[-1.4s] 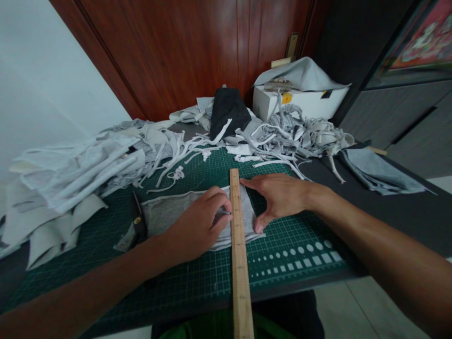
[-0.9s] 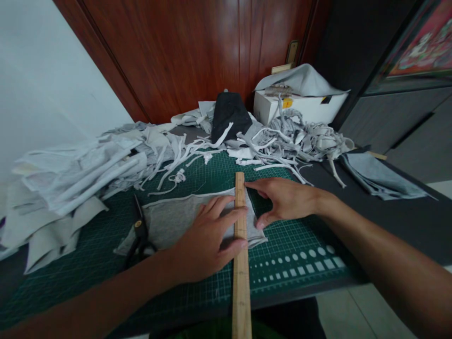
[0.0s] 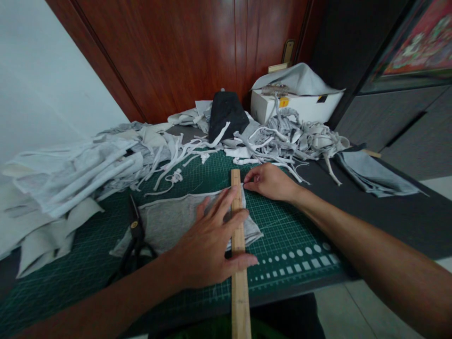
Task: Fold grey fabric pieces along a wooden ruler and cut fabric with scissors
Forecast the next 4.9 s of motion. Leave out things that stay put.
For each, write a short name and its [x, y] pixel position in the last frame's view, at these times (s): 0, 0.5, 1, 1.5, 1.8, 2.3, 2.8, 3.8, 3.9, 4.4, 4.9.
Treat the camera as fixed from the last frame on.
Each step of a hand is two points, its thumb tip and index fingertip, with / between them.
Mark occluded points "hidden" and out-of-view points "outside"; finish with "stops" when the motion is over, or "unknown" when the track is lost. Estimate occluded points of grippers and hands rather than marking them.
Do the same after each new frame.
wooden ruler: [238, 240] [234, 244] [234, 244] [236, 242] [238, 242] [239, 239] [238, 240] [249, 238] [249, 239] [254, 239] [256, 238]
left hand: [252, 262]/[248, 215] [244, 254]/[255, 234] [245, 253]/[261, 237] [249, 255]/[263, 237] [251, 255]/[266, 237] [251, 256]/[263, 240] [251, 293]/[262, 216] [259, 275]/[251, 201] [260, 272]/[249, 201] [267, 272]/[252, 199] [268, 271]/[252, 198]
right hand: [246, 185]/[244, 186] [240, 186]/[242, 188] [244, 183]/[244, 186] [248, 182]/[248, 185] [248, 184]/[247, 185] [254, 237]/[240, 199] [259, 248]/[244, 184] [261, 248]/[245, 184] [264, 250]/[244, 185] [265, 251]/[244, 188] [264, 250]/[244, 189]

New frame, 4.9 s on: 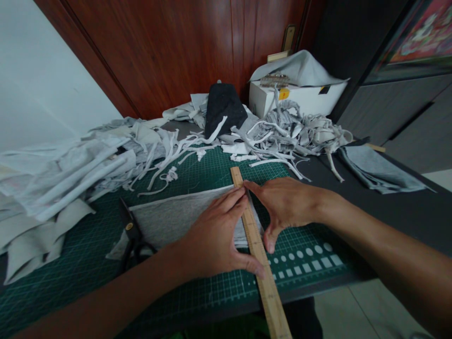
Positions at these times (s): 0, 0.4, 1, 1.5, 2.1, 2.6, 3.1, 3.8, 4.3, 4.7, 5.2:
small pink tailor's chalk: hidden hidden hidden hidden [260, 179] [249, 167] [245, 180] [244, 183] [245, 186] [245, 182] hidden
right hand: [263, 252]/[241, 187] [264, 252]/[242, 184] [261, 253]/[242, 185] [262, 251]/[243, 185] [258, 180]/[251, 182] [243, 168]/[251, 170] [245, 182]/[245, 179] [246, 183]/[245, 181] [246, 187]/[246, 186] [247, 181]/[248, 179] [249, 193]/[250, 193]

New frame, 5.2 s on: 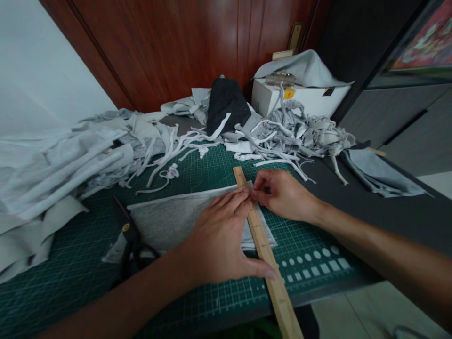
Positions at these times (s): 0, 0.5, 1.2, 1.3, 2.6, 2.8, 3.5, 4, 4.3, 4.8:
wooden ruler: [261, 241] [263, 244] [264, 245] [263, 245] [262, 241] [262, 241] [265, 246] stops
small pink tailor's chalk: hidden hidden [271, 236] [268, 236] [248, 181] [249, 159] [247, 182] hidden hidden hidden
left hand: [279, 285]/[257, 201] [278, 285]/[256, 202] [277, 282]/[256, 200] [277, 282]/[255, 201] [280, 284]/[258, 199] [279, 286]/[257, 201] [266, 261]/[261, 210] [176, 261]/[176, 224] [119, 244]/[94, 218] [142, 247]/[142, 228]
right hand: [254, 193]/[255, 194] [269, 231]/[271, 237] [271, 230]/[276, 234] [268, 231]/[272, 235] [250, 180]/[249, 178] [248, 161]/[248, 160] [244, 181]/[245, 172] [249, 174]/[258, 183] [235, 188]/[252, 192] [235, 189]/[250, 192]

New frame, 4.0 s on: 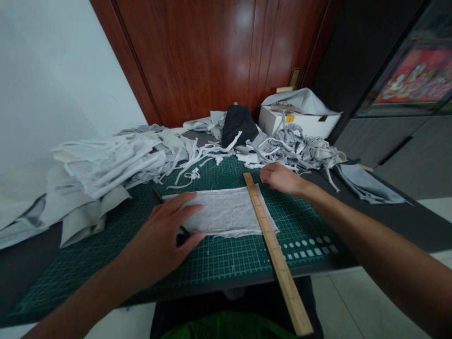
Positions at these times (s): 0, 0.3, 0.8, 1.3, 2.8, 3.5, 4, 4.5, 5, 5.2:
wooden ruler: [270, 237] [271, 236] [270, 235] [270, 236] [272, 174] stops
folded grey fabric piece: [214, 213] [214, 213] [214, 213] [214, 213] [214, 213] [214, 213] [214, 213] [214, 213] [230, 202] [229, 194]
black tailor scissors: [167, 212] [167, 212] [167, 212] [167, 212] [169, 222] [158, 221] [186, 209] [240, 229] [233, 255] [232, 254]
left hand: [202, 234]/[201, 209] [158, 220]/[138, 202] [179, 221]/[177, 209] [175, 214]/[168, 195] [154, 204]/[154, 189] [157, 212]/[153, 191] [150, 205]/[133, 184] [188, 238]/[191, 220] [200, 194]/[205, 195] [199, 179]/[201, 181]
right hand: [258, 177]/[265, 183] [245, 189]/[260, 191] [245, 189]/[258, 192] [244, 189]/[256, 191] [223, 178]/[223, 173] [167, 257]/[163, 245] [195, 233]/[197, 215] [238, 268]/[240, 249] [242, 306]/[236, 288] [237, 287]/[235, 287]

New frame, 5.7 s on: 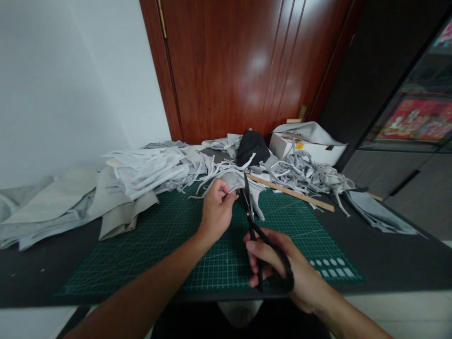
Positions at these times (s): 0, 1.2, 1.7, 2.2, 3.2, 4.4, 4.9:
folded grey fabric piece: [240, 186] [231, 164] [225, 161] [223, 158] [218, 158] [226, 164] [227, 167]
black tailor scissors: [251, 222] [243, 205] [240, 203] [239, 203] [238, 205] [241, 205] [242, 206]
left hand: [236, 191]/[228, 195] [235, 170]/[232, 153] [238, 172]/[227, 148] [237, 172]/[225, 145] [231, 164]/[221, 145] [240, 175]/[230, 149] [236, 174]/[228, 151]
right hand: [242, 242]/[246, 251] [232, 228]/[239, 224] [232, 226]/[236, 222] [231, 227]/[236, 221] [231, 231]/[235, 223] [235, 230]/[237, 224] [236, 230]/[239, 225]

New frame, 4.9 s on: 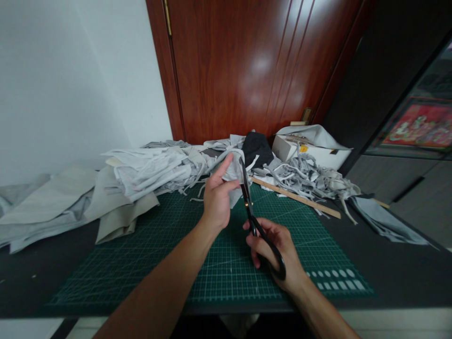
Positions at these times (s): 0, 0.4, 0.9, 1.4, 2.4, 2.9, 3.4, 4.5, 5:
folded grey fabric piece: [234, 170] [233, 171] [230, 168] [232, 167] [240, 189] [227, 190] hidden [218, 171] [218, 172]
black tailor scissors: [249, 211] [247, 212] [246, 213] [247, 214] [249, 213] [245, 217] stops
left hand: [243, 178]/[235, 153] [238, 173]/[230, 156] [241, 177]/[228, 151] [245, 179]/[232, 153] [220, 179]/[218, 177] [227, 164]/[231, 174] unknown
right hand: [243, 238]/[245, 231] [240, 240]/[242, 233] [239, 241]/[242, 234] [242, 239]/[245, 235] [242, 238]/[244, 234] [238, 246]/[241, 239] [235, 249]/[239, 241] stops

